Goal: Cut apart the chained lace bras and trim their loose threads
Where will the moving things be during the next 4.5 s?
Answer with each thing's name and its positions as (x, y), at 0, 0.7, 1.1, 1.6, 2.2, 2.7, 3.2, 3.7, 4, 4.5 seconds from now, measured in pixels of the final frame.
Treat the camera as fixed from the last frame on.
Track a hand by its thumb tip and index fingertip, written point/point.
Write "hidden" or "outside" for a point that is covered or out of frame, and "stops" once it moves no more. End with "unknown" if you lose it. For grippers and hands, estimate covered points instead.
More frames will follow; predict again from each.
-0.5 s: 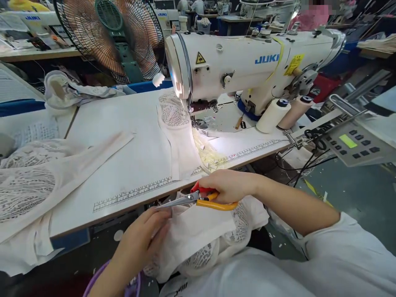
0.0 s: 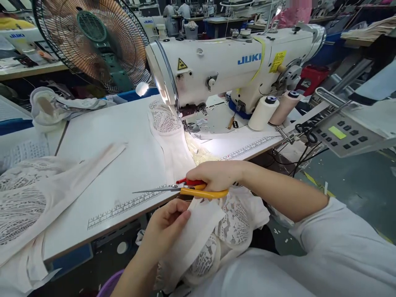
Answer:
scissors with red and orange handles: (186, 189) (183, 193) (179, 190) (224, 220) (218, 220) (221, 209) (256, 187) (215, 224) (221, 221) (225, 214)
white lace bra: (207, 235) (212, 234) (214, 235) (196, 250) (197, 255) (206, 250) (213, 242) (197, 254) (196, 259) (201, 250)
left hand: (190, 211)/(190, 218) (198, 207)/(188, 213) (194, 207)/(190, 207) (185, 214)/(182, 221) (189, 218)/(185, 225) (199, 230)/(200, 218) (186, 240)/(189, 247) (165, 254)/(174, 245) (153, 266)/(165, 261) (161, 245)/(175, 238)
right hand: (196, 198)/(201, 189) (196, 199)/(200, 191) (193, 201)/(199, 190) (224, 250)/(236, 230) (213, 244)/(227, 231) (219, 220)/(221, 216) (246, 194)/(241, 187) (228, 231)/(231, 227) (231, 228)/(235, 224) (226, 224)/(238, 219)

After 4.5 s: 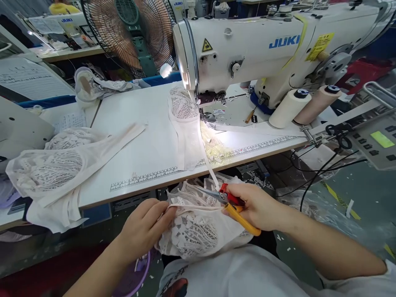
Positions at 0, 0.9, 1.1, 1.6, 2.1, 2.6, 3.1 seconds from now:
scissors with red and orange handles: (228, 201) (235, 208) (239, 215) (248, 216) (221, 201) (222, 207) (211, 192)
white lace bra: (199, 227) (198, 234) (195, 237) (207, 245) (204, 254) (205, 250) (188, 239)
left hand: (166, 215)/(178, 212) (164, 215)/(165, 203) (164, 214)/(168, 202) (190, 212)/(190, 189) (196, 213)/(198, 202) (187, 211)/(196, 208) (178, 204)/(181, 214)
right hand: (226, 210)/(239, 208) (232, 218)/(242, 217) (235, 226)/(242, 226) (236, 225)/(237, 223) (202, 213)/(207, 210) (203, 210)/(209, 211) (197, 209)/(200, 200)

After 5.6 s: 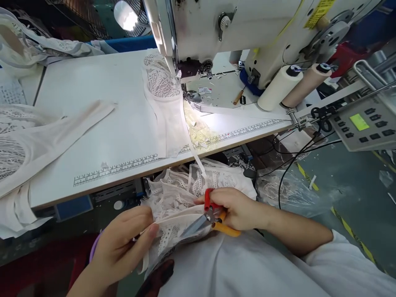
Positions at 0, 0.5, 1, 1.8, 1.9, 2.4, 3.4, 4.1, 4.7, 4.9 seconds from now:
scissors with red and orange handles: (212, 216) (215, 212) (217, 222) (223, 220) (224, 222) (233, 228) (233, 227) (214, 191) (197, 215) (198, 216)
white lace bra: (176, 223) (175, 229) (193, 223) (177, 235) (177, 240) (177, 247) (176, 245) (159, 265) (170, 204) (171, 203)
left hand: (152, 225)/(144, 252) (142, 225)/(152, 233) (186, 226)/(189, 212) (139, 235)/(155, 236) (134, 243)/(145, 248) (156, 231)/(156, 224) (120, 265)/outside (32, 209)/(45, 191) (138, 227)/(132, 227) (142, 231)/(132, 216)
right hand: (211, 223)/(206, 219) (208, 221)/(216, 217) (212, 223)/(222, 226) (215, 222)/(221, 224) (215, 224)/(220, 228) (213, 232)/(222, 232) (221, 220)/(220, 227) (206, 183)/(208, 192) (197, 203)/(196, 206) (197, 203)/(195, 206)

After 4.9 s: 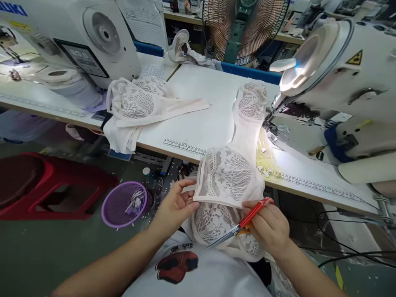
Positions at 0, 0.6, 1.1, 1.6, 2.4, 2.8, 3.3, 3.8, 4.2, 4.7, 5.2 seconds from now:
scissors with red and orange handles: (241, 224) (251, 222) (269, 224) (262, 241) (273, 236) (264, 231) (261, 214) (276, 217) (269, 196) (271, 203) (276, 213)
white lace bra: (226, 196) (225, 194) (226, 199) (224, 210) (251, 269) (242, 267) (248, 268) (246, 260) (240, 221) (236, 211) (234, 202)
left hand: (200, 201)/(195, 185) (202, 201)/(205, 188) (202, 196)/(201, 192) (196, 211)/(192, 208) (219, 274)/(253, 263) (241, 246)/(230, 239) (253, 224)/(255, 230) (261, 227)/(268, 239) (234, 179)/(232, 186) (242, 168)/(235, 170) (247, 172)/(232, 175)
right hand: (246, 213)/(242, 214) (255, 207)/(247, 211) (261, 207)/(260, 215) (258, 222)/(252, 228) (256, 233)/(261, 241) (251, 243)/(263, 245) (252, 229)/(267, 232) (263, 247)/(280, 239) (262, 217)/(267, 211) (260, 217)/(265, 214) (263, 212)/(269, 216)

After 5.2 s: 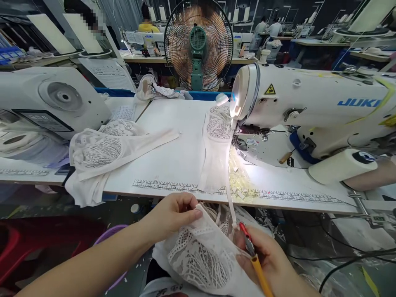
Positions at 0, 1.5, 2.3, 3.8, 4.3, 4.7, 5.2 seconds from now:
scissors with red and orange handles: (252, 253) (259, 254) (243, 250) (309, 262) (342, 285) outside (277, 243)
white lace bra: (201, 254) (204, 258) (215, 246) (220, 233) (245, 246) (238, 277) (247, 276)
left hand: (208, 215)/(197, 219) (205, 216)/(204, 222) (201, 207)/(199, 208) unknown
right hand: (238, 256)/(245, 259) (237, 253)/(243, 257) (230, 254)/(243, 254) (294, 264)/(295, 260) (319, 275)/(323, 281) outside (253, 237)/(262, 240)

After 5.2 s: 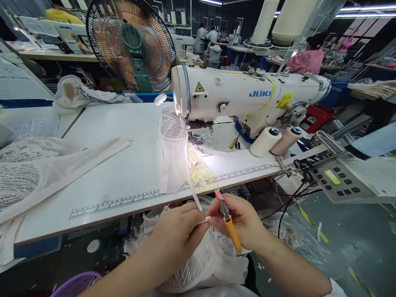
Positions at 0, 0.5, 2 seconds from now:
scissors with red and orange handles: (226, 217) (228, 211) (223, 225)
white lace bra: (207, 257) (201, 246) (187, 246)
left hand: (207, 220)/(203, 235) (207, 211)/(204, 228) (202, 202)/(191, 213)
right hand: (208, 221)/(216, 220) (208, 213)/(212, 210) (217, 244)/(226, 235)

